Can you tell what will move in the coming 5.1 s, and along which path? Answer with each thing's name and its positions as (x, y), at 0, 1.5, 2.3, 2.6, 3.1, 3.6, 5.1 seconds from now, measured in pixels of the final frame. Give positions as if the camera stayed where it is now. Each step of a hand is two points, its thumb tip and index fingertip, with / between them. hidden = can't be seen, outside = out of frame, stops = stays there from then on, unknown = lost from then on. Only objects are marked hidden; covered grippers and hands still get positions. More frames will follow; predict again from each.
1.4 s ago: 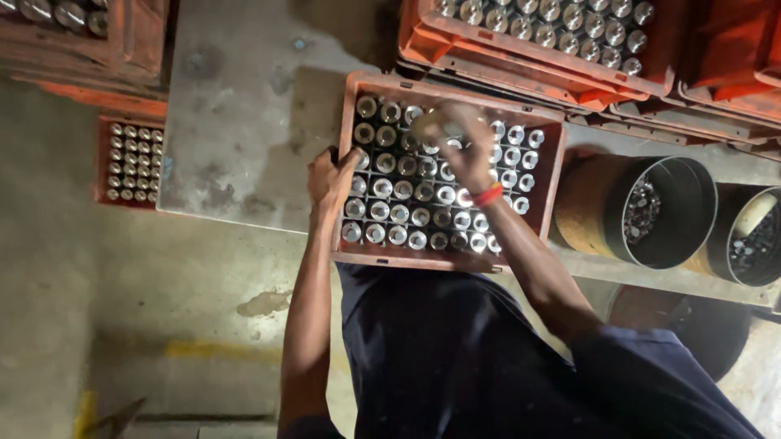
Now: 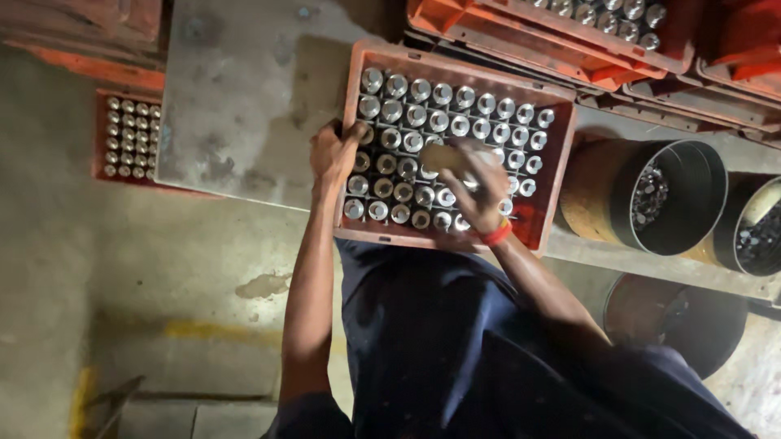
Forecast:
cream plastic rod: (449, 159) (431, 181) (381, 170) (379, 203) (380, 160) (406, 159) (416, 107)
left hand: (363, 125)/(351, 133) (357, 165)/(328, 159) (329, 165)/(325, 164) (323, 166)/(324, 164) (335, 167)/(325, 169) (327, 170)/(325, 170) (324, 176)/(323, 176)
right hand: (435, 173)/(449, 151) (433, 200)/(436, 176) (380, 188)/(376, 167) (378, 223)/(375, 204) (374, 169)/(372, 149) (400, 172)/(407, 156) (411, 111)/(416, 95)

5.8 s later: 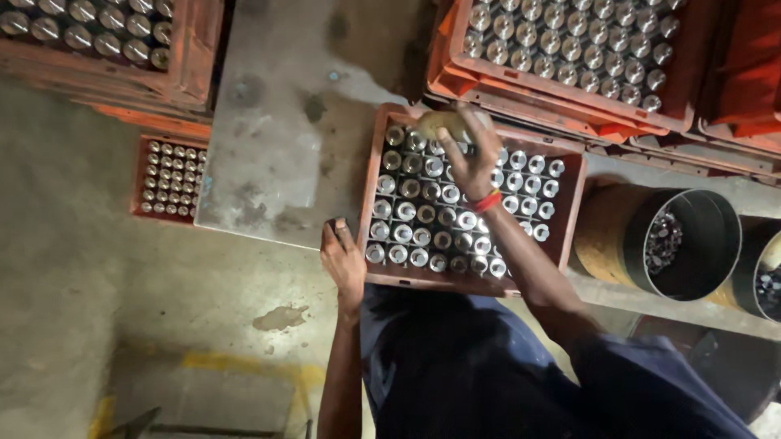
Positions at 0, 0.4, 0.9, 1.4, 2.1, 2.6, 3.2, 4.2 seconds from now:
cream plastic rod: (445, 126) (402, 121) (449, 266) (482, 188) (534, 276) (626, 231) (650, 241) (650, 241)
left hand: (340, 221)/(341, 223) (333, 223)/(334, 223) (327, 229)/(335, 232) (305, 221)/(307, 217) (344, 223)/(346, 211) (370, 247)/(362, 238) (380, 144)/(367, 120) (373, 176)/(369, 157)
right hand: (431, 130)/(440, 109) (390, 129)/(393, 110) (435, 281)/(440, 256) (450, 195)/(468, 171) (508, 276)/(524, 260) (616, 224)/(630, 211) (391, 153)/(396, 133) (398, 179)/(402, 161)

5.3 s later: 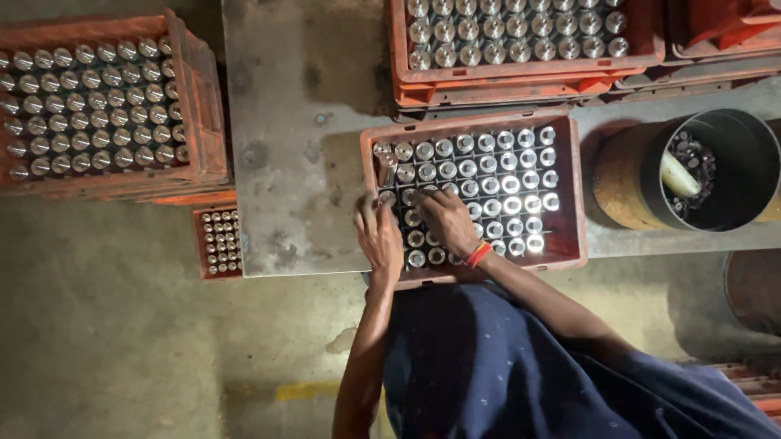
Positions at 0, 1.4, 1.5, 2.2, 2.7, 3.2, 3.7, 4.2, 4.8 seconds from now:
shiny metal cylinder: (390, 222) (390, 222) (390, 222) (388, 222) (378, 239) (390, 221) stops
shiny metal cylinder: hidden (415, 238) (415, 238) (415, 238) (424, 245) (433, 253) (415, 235) stops
left hand: (390, 211)/(385, 195) (385, 213)/(380, 211) (360, 207)/(357, 204) (403, 235)/(380, 213) (384, 230)/(371, 211) (401, 250)/(399, 235) (403, 246)/(391, 229) (400, 247)/(384, 227) (401, 270)/(405, 257)
right hand: (419, 209)/(412, 191) (420, 229)/(421, 219) (440, 209)/(440, 202) (425, 237)/(418, 218) (416, 254)/(410, 240) (427, 255)/(437, 235) (422, 274)/(418, 257) (433, 274)/(428, 261) (425, 285)/(416, 264)

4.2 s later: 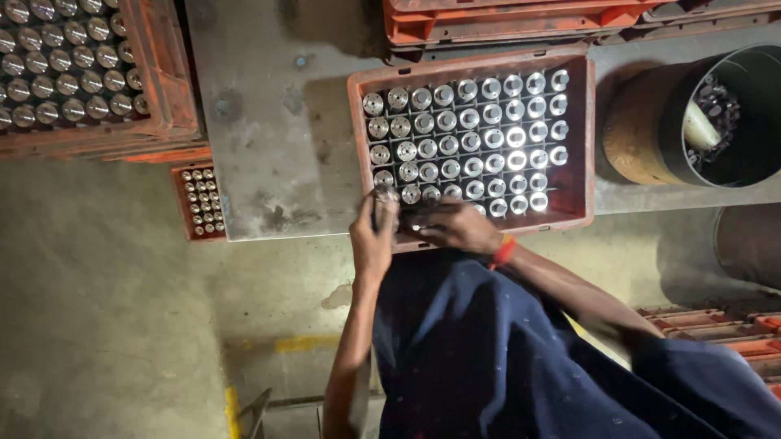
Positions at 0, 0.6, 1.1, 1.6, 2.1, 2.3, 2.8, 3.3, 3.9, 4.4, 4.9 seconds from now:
shiny metal cylinder: (386, 207) (388, 223) (380, 230) (383, 226) hidden hidden hidden hidden hidden hidden hidden
shiny metal cylinder: (421, 98) (421, 98) (421, 98) (421, 98) (412, 105) (409, 107) (402, 113) (410, 97) stops
shiny metal cylinder: (443, 94) (443, 94) (443, 94) (443, 94) (446, 101) (447, 104) (449, 109) (432, 95) stops
left hand: (394, 206)/(377, 185) (396, 229)/(400, 215) (384, 236)/(377, 221) (395, 235)/(390, 218) (420, 104)/(402, 81) (418, 92)/(403, 68) (412, 117)/(403, 96) (418, 117)/(402, 110) (414, 141)/(412, 117) (417, 147)/(405, 136) (421, 169)/(414, 147)
right hand: (429, 233)/(423, 219) (420, 244)/(411, 223) (449, 212)/(447, 198) (446, 201)/(442, 186) (432, 104)/(435, 90) (432, 102)/(426, 78) (441, 110)/(453, 90) (430, 127)/(427, 110) (431, 145)/(435, 116) (436, 151)/(437, 135) (440, 169)/(450, 145)

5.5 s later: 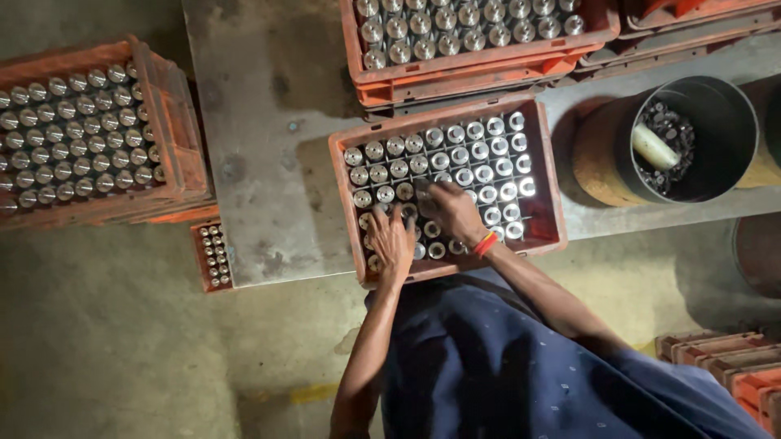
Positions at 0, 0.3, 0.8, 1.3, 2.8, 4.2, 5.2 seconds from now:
shiny metal cylinder: hidden (408, 210) (405, 233) (408, 212) (408, 212) hidden hidden
shiny metal cylinder: hidden (429, 206) (463, 224) (427, 207) (427, 207) hidden hidden
shiny metal cylinder: (436, 250) (436, 250) (436, 250) (436, 250) (466, 248) (427, 249) hidden
shiny metal cylinder: (434, 137) (434, 137) (434, 137) (434, 137) (434, 137) (416, 139) (425, 139)
shiny metal cylinder: (455, 134) (455, 134) (455, 134) (455, 134) (455, 134) (480, 131) (451, 132)
left hand: (414, 217)/(399, 205) (416, 213)/(402, 204) (405, 218)/(397, 209) (418, 237)/(407, 226) (412, 262)/(400, 251) (410, 128)/(400, 130) (436, 158)/(415, 152)
right hand: (427, 204)/(429, 188) (431, 215)/(429, 200) (449, 221)/(451, 199) (438, 238)/(432, 224) (478, 230)/(467, 222) (483, 108)/(482, 100) (452, 134)/(459, 115)

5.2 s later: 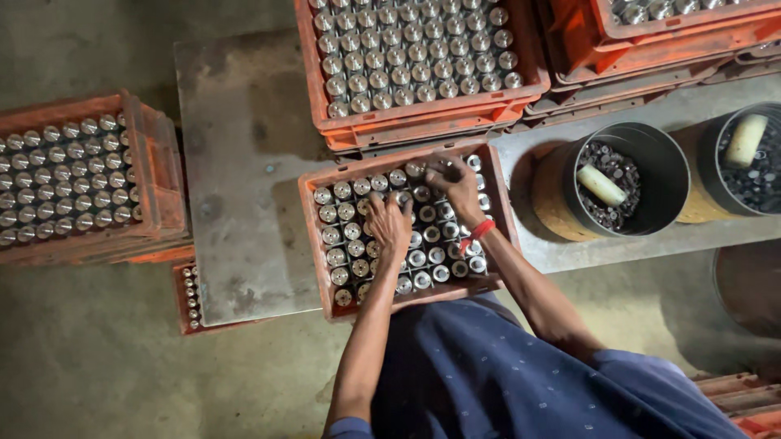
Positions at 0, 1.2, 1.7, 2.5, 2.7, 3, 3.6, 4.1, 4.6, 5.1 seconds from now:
shiny metal cylinder: hidden hidden hidden (431, 239) (443, 243) (465, 254) (436, 241) stops
shiny metal cylinder: hidden hidden hidden hidden hidden (443, 279) (443, 279) (443, 279) (449, 286) (494, 271)
left hand: (412, 199)/(393, 193) (381, 202)/(366, 192) (354, 203)/(345, 199) (415, 249)/(401, 240) (415, 247)/(403, 240) (413, 247)/(396, 237) (426, 272)/(414, 261) (428, 276)/(413, 263) (400, 259)/(412, 251) (429, 273)/(421, 259)
right hand: (424, 176)/(430, 159) (387, 213)/(387, 200) (417, 201)/(419, 189) (429, 250)/(427, 238) (444, 249)/(444, 237) (457, 240)/(457, 226) (444, 277)/(437, 259) (459, 270)/(463, 248) (456, 300)/(446, 283) (493, 263)/(488, 257)

